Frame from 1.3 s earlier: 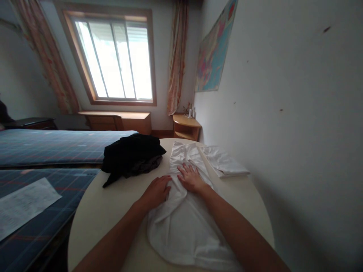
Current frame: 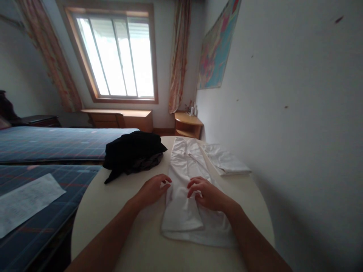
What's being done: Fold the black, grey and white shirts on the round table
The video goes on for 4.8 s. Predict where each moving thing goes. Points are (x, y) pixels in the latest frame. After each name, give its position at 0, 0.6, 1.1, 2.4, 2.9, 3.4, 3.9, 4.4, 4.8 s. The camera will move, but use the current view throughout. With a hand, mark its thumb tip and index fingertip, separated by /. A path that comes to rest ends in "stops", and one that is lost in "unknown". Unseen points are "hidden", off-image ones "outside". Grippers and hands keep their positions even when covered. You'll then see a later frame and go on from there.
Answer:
left hand: (170, 184)/(171, 183) (168, 184)/(169, 183) (164, 180)/(165, 179) (185, 212)/(193, 198) (182, 210)/(189, 197) (184, 203)/(190, 190) (184, 203)/(195, 199) (191, 218)/(195, 217) (198, 232)/(201, 228)
right hand: (198, 196)/(188, 200) (166, 229)/(168, 225) (156, 233)/(156, 229) (214, 180)/(217, 183) (206, 179)/(206, 179) (199, 217)/(188, 194) (195, 194)/(192, 188) (202, 192)/(199, 187) (202, 188)/(206, 191)

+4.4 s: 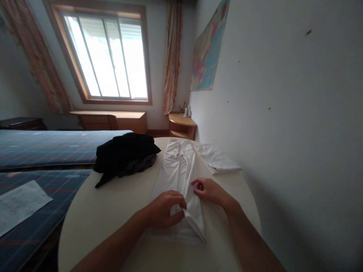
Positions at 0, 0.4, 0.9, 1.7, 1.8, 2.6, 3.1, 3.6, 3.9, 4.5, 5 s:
white shirt: (179, 190) (180, 190) (183, 198) (183, 196) (184, 197) (183, 199) (185, 198) (186, 203) stops
left hand: (183, 216)/(187, 215) (190, 229)/(193, 226) (189, 221)/(195, 220) (189, 225)/(191, 224) (188, 229)/(193, 223) outside (190, 229)/(199, 209) (187, 224)/(196, 208) (187, 229)/(196, 208) (187, 237)/(194, 202) unknown
right hand: (195, 190)/(192, 186) (195, 186)/(199, 190) (193, 179)/(197, 183) (184, 173)/(184, 170) (185, 175)/(186, 169) (185, 177)/(187, 168) (185, 182)/(186, 171) (186, 171)/(191, 173) (186, 167)/(185, 167) (184, 172)/(184, 166) (181, 170)/(184, 163)

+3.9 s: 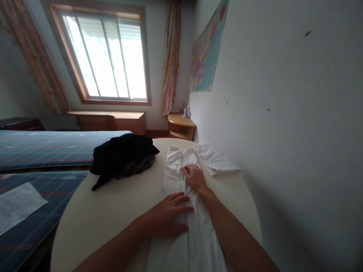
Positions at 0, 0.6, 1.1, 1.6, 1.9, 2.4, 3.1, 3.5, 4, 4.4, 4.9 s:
white shirt: (185, 206) (184, 206) (183, 204) (183, 202) (183, 200) (180, 189) (181, 192) stops
left hand: (185, 234)/(195, 211) (185, 242)/(192, 205) unknown
right hand: (185, 169)/(184, 169) (183, 174)/(183, 167) (180, 172)/(183, 164) (183, 168)/(184, 162) (180, 167)/(182, 160) (176, 160)/(176, 156) (184, 203)/(178, 194) (184, 190)/(180, 190) (188, 210)/(179, 206) (185, 217)/(182, 216) (186, 213)/(182, 213)

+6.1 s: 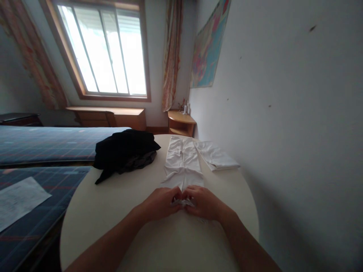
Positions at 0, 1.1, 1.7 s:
left hand: (180, 209)/(180, 200) (170, 174)/(170, 169) (174, 210)/(179, 200)
right hand: (187, 209)/(182, 201) (191, 175)/(189, 176) (185, 185)/(184, 183)

